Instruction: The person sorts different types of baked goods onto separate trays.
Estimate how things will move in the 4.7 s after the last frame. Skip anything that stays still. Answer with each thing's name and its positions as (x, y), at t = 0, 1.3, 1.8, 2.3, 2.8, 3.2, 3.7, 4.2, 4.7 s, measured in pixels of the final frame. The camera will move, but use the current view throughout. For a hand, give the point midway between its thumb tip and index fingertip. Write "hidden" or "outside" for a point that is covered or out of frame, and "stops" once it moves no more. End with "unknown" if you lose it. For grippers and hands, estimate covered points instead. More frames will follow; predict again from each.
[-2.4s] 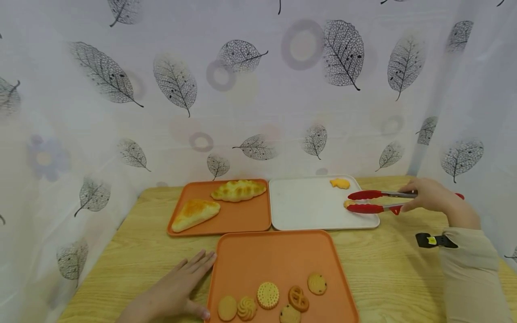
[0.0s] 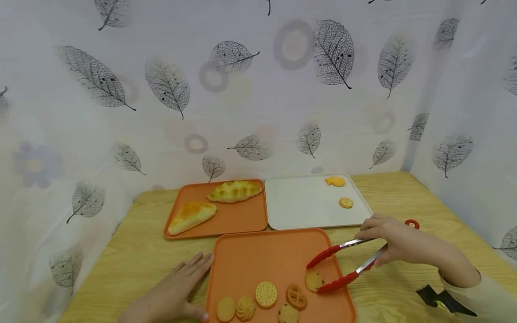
red-tipped metal tongs: (358, 256) (358, 253) (358, 250) (357, 243) (357, 223) (353, 207) (347, 188) (345, 183) (346, 184)
chocolate chip cookie: (314, 281) (316, 271) (318, 269) (316, 261) (313, 230) (312, 214) (309, 190) (311, 183) (314, 182)
right hand: (363, 256) (362, 251) (362, 251) (362, 243) (361, 223) (353, 210) (350, 190) (349, 185) (350, 185)

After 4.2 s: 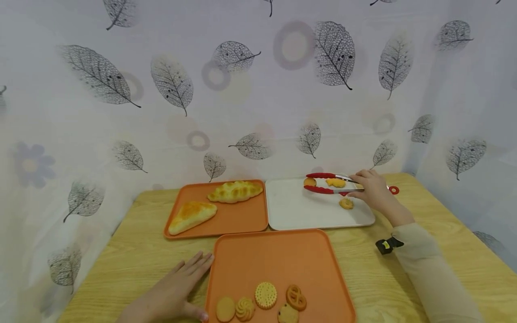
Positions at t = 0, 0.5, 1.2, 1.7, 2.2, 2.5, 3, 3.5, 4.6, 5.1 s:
red-tipped metal tongs: (345, 184) (346, 185) (347, 185) (344, 189) (344, 210) (342, 226) (339, 248) (336, 263) (338, 252) (353, 230)
pretzel-shaped cookie: (296, 298) (296, 298) (296, 298) (296, 298) (296, 298) (296, 298) (296, 298) (296, 298) (295, 277) (304, 242)
right hand: (349, 186) (350, 187) (350, 186) (348, 190) (348, 212) (348, 227) (341, 247) (341, 262) (341, 253) (359, 229)

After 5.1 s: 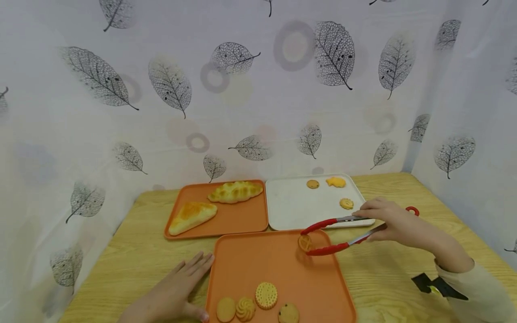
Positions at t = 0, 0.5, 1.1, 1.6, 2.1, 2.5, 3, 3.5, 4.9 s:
red-tipped metal tongs: (354, 231) (364, 209) (365, 205) (365, 205) (366, 204) (358, 207) (338, 221) (316, 252) (309, 270)
pretzel-shaped cookie: (305, 243) (317, 214) (322, 204) stops
right hand: (360, 230) (371, 212) (370, 208) (369, 208) (370, 208) (362, 210) (342, 224) (319, 251) (313, 271)

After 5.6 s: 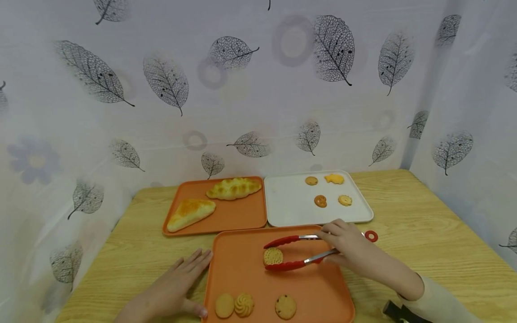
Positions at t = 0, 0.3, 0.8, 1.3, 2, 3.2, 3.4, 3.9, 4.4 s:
red-tipped metal tongs: (315, 249) (320, 239) (334, 217) (337, 202) (326, 184) (323, 184) (324, 186) (331, 199) (348, 217)
round dotted sandwich biscuit: (273, 257) (277, 246) (292, 218) (299, 200) (296, 182) stops
right hand: (319, 248) (323, 240) (336, 221) (340, 204) (330, 186) (326, 187) (329, 189) (336, 200) (349, 221)

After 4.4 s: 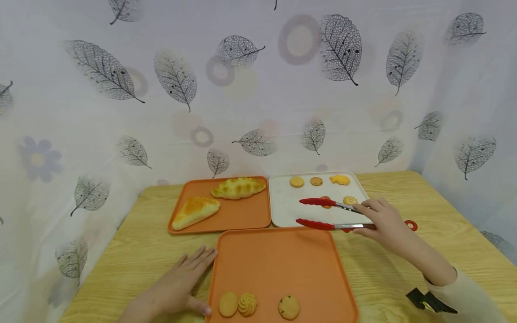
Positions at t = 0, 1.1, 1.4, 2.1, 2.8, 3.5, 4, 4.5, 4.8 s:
red-tipped metal tongs: (349, 217) (333, 276) (331, 282) (330, 285) (339, 265) (347, 231) (345, 210) (339, 201) (339, 200)
chocolate chip cookie: (288, 307) (288, 307) (288, 307) (290, 311) (294, 284) (300, 237) (303, 213) (300, 204) (301, 203)
right hand: (350, 220) (340, 274) (337, 283) (336, 285) (345, 265) (350, 232) (349, 212) (343, 203) (342, 203)

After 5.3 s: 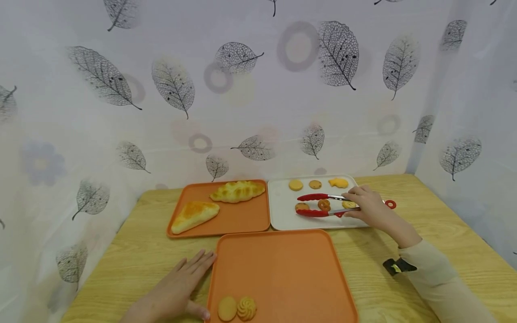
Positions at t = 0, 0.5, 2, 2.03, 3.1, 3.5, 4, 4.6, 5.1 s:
red-tipped metal tongs: (339, 205) (334, 205) (291, 276) (290, 276) (293, 275) (300, 258) (315, 229) (320, 207) (316, 193)
swirl butter cookie: (246, 309) (246, 309) (246, 309) (246, 309) (252, 301) (259, 280) (272, 242) (281, 212) (281, 194)
right hand: (342, 206) (338, 208) (296, 275) (296, 275) (298, 273) (306, 257) (318, 230) (324, 209) (321, 194)

